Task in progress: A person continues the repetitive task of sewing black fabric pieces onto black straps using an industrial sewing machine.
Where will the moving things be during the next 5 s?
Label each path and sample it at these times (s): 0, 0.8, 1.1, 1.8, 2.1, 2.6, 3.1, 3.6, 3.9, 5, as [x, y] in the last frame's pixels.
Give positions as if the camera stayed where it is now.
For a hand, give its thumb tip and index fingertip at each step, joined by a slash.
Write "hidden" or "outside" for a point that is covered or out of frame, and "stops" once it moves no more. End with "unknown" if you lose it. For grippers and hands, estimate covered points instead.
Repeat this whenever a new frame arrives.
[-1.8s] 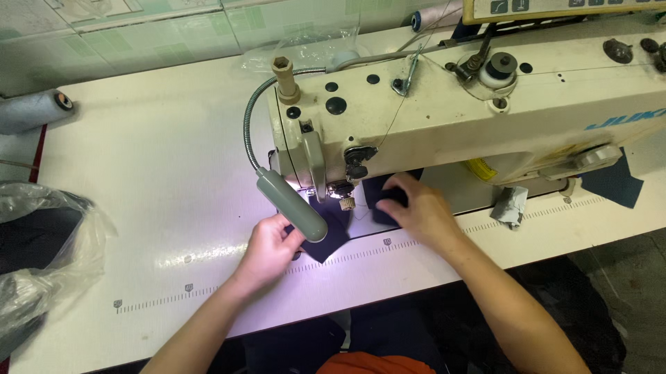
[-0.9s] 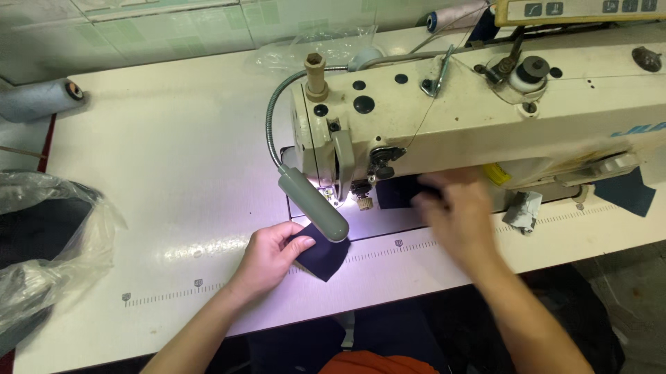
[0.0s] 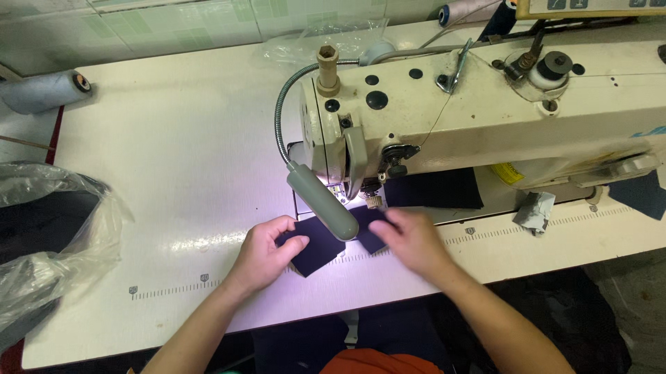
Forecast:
black fabric piece: [314, 247] [301, 254] [275, 250] [337, 256] [336, 258] [344, 256] [343, 257] [340, 254] [337, 251] [334, 243]
black fabric piece: [368, 230] [334, 248] [327, 247] [340, 261] [338, 263] [345, 263] [343, 263] [342, 261] [339, 259] [336, 250]
black fabric piece: [375, 224] [403, 198] stops
left hand: [306, 240]/[307, 241] [307, 244]/[312, 233] [288, 234]/[290, 208] [326, 236]/[314, 220] [328, 237]/[319, 235] [336, 242]/[320, 219] [336, 241]/[331, 237] [331, 239]/[327, 235] [328, 233]/[324, 228] [331, 214]/[323, 212]
right hand: [377, 228]/[378, 231] [349, 235]/[355, 240] [345, 236]/[352, 208] [355, 244]/[354, 210] [346, 249]/[348, 212] [352, 241]/[351, 233] [353, 246]/[354, 236] [356, 240]/[355, 232] [355, 232]/[355, 225] [346, 221]/[342, 217]

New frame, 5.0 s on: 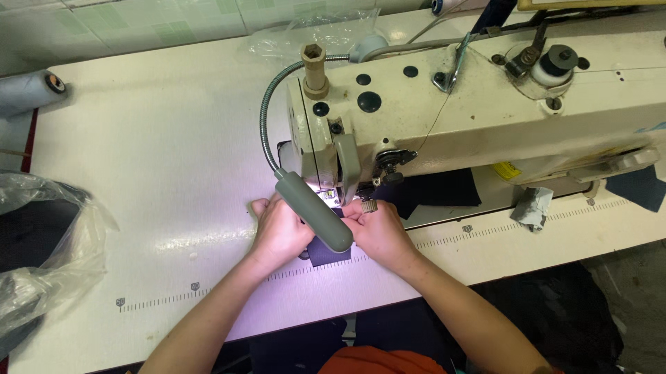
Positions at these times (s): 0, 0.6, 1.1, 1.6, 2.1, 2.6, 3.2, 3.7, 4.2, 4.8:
black fabric piece: [329, 245] [325, 243] [322, 219] [324, 212] [325, 211] [325, 209] [325, 209] [326, 208] [326, 210] [325, 204]
left hand: [326, 215]/[317, 213] [322, 207]/[317, 207] [307, 205]/[304, 203] [307, 198]/[304, 203] [302, 202]/[301, 200] [301, 203]/[302, 200] [326, 231]/[317, 217] [324, 239]/[317, 244] [327, 233]/[313, 237] [318, 211]/[301, 214]
right hand: [341, 222]/[337, 217] [347, 220]/[346, 212] [344, 245]/[346, 232] [354, 233]/[341, 221] [353, 232]/[341, 223] [348, 235]/[339, 223] [358, 247]/[353, 239] [343, 265]/[350, 242] [349, 255]/[342, 224] [341, 229]/[345, 216]

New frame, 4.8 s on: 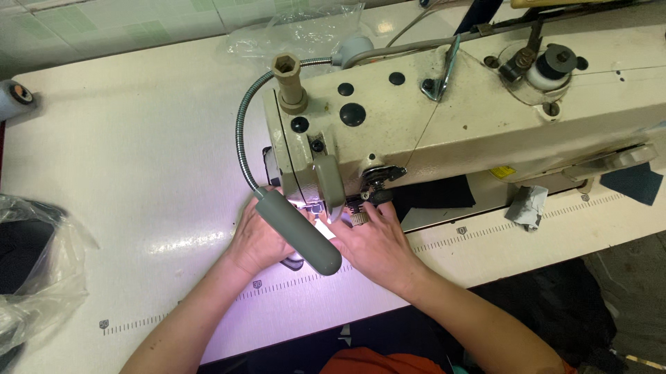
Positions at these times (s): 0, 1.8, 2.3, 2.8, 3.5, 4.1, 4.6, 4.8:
black fabric piece: [313, 212] hidden hidden hidden [289, 223] stops
left hand: [307, 219]/[289, 223] [299, 211]/[296, 198] [301, 215]/[289, 213] [291, 197]/[282, 198] [278, 237]/[269, 208] outside outside outside

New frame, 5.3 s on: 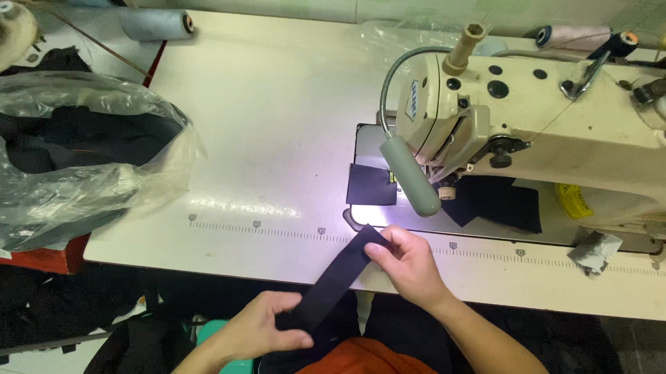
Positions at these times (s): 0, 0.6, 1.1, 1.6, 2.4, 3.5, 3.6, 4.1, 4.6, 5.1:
black fabric piece: [371, 186] [371, 186] [371, 186] [371, 186] [385, 178] [389, 191] [389, 191] [385, 192] [386, 190] [392, 185]
long black strap: [325, 291] [334, 286] [297, 147] [272, 146] stops
left hand: [315, 343]/[315, 330] [263, 351]/[274, 344] [278, 167]/[288, 146] [360, 209]/[370, 210] [368, 180]/[360, 191] [370, 192]/[385, 190] [368, 193]/[385, 190] [371, 189]/[373, 177] [376, 189]/[385, 187] [380, 199]/[371, 201]
right hand: [371, 243]/[375, 252] [461, 225]/[471, 224] [377, 222]/[387, 215] [407, 212]/[402, 202] [398, 190]/[401, 196] [398, 218]/[394, 204] [397, 218]/[394, 204] [397, 222]/[389, 208] [409, 223]/[390, 206] [411, 215]/[404, 209]

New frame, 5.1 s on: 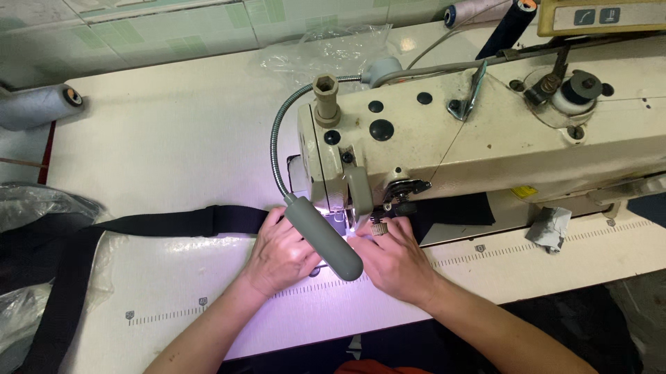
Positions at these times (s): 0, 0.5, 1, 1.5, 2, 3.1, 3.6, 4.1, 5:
left hand: [324, 242]/[317, 245] [329, 245]/[323, 244] [326, 245]/[325, 240] [329, 242]/[325, 237] [327, 239]/[320, 235] [328, 241]/[317, 246] [326, 243]/[314, 251] [330, 245]/[316, 250] [334, 229]/[321, 227]
right hand: [361, 249]/[353, 244] [360, 247]/[346, 236] [352, 251]/[343, 238] [352, 249]/[345, 237] [382, 220]/[387, 224] [389, 207]/[390, 202] [391, 206]/[391, 201] [364, 245]/[349, 237] [357, 243]/[354, 234]

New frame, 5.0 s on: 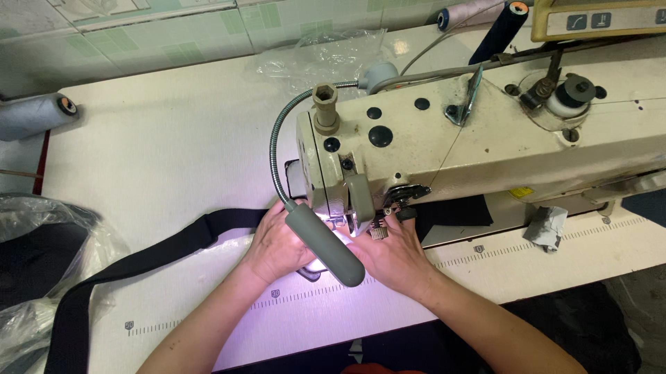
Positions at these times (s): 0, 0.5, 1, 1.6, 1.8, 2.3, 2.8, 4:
left hand: [331, 233]/[318, 232] [320, 227]/[305, 226] [317, 224]/[304, 225] [317, 221]/[310, 216] [316, 220]/[311, 215] [317, 221]/[310, 216] [321, 225]/[311, 224] [323, 222]/[312, 219]
right hand: [354, 247]/[351, 237] [356, 249]/[357, 235] [352, 247]/[360, 240] [354, 241]/[362, 239] [353, 241]/[362, 240] [385, 202]/[387, 195] [385, 204]/[389, 197] [388, 208]/[388, 199]

